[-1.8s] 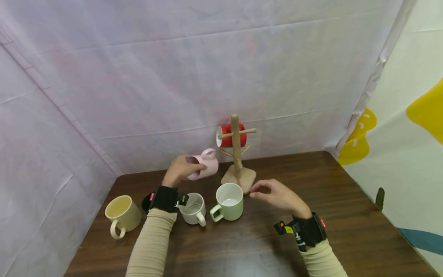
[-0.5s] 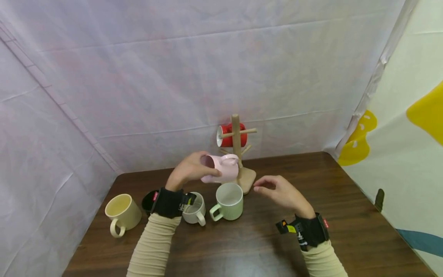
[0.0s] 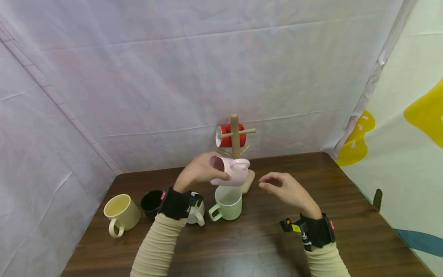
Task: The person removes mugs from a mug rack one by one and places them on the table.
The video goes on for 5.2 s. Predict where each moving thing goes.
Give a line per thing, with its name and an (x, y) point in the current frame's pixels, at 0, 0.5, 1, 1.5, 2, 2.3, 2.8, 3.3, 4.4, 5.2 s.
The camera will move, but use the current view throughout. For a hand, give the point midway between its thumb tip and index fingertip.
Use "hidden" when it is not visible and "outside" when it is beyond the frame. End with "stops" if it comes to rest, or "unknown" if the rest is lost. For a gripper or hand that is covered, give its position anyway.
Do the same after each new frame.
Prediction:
pink mug: (230, 172) (243, 174) (253, 178) (256, 182) (258, 185) stops
left hand: (225, 170) (239, 173) (246, 177) (251, 179) (252, 181) (252, 183) (253, 176) (250, 175) (235, 183) (226, 188)
right hand: (257, 184) (262, 178) (264, 174) (262, 177) (261, 183) (262, 182) (265, 178) (267, 177) stops

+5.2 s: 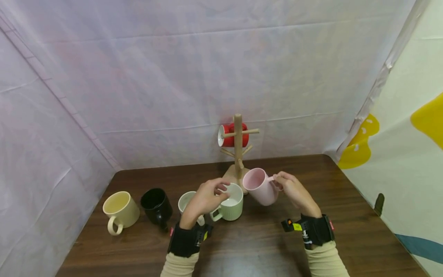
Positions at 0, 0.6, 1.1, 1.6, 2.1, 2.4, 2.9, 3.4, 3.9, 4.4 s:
pink mug: (260, 187) (260, 189) (259, 189) (258, 190) (257, 192) (257, 193) (258, 195) (259, 196) (261, 197) (263, 199)
right hand: (272, 180) (272, 181) (273, 181) (274, 182) (272, 182) (272, 182) (273, 184) (275, 186) (277, 190) (276, 194)

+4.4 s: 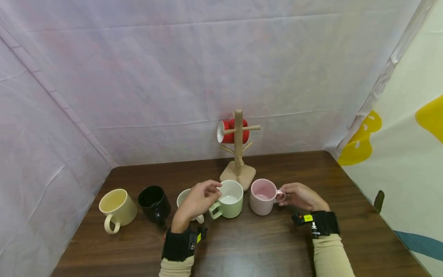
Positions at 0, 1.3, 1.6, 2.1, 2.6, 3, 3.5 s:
right hand: (277, 192) (279, 181) (276, 179) (255, 175) (242, 170) (240, 169) (239, 167)

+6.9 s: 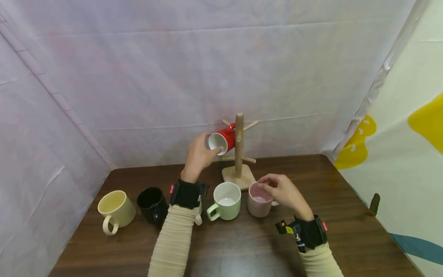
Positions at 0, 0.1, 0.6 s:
left hand: (215, 141) (216, 138) (222, 133)

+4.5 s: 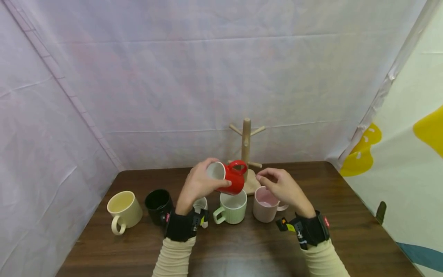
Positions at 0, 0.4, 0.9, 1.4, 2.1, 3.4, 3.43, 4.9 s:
red mug with white interior: (227, 178) (234, 185) (239, 191) (240, 194) (240, 194) (257, 181) (257, 180) (294, 178)
left hand: (223, 172) (231, 178) (238, 184) (239, 185) (239, 185) (231, 183) (230, 184) (220, 190)
right hand: (254, 178) (253, 174) (248, 179) (247, 184) (250, 187) (272, 177) (274, 177) (311, 180)

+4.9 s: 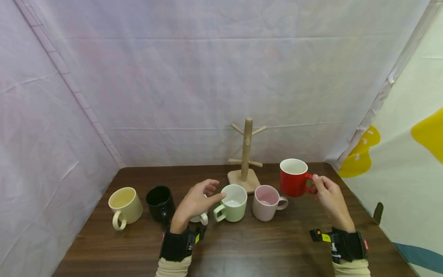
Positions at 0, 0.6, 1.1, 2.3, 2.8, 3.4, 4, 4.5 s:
red mug with white interior: (293, 178) (297, 184) (296, 188) (299, 194) (300, 196) stops
right hand: (311, 180) (311, 186) (310, 190) (311, 197) (313, 203) (313, 205) (318, 201) (320, 183)

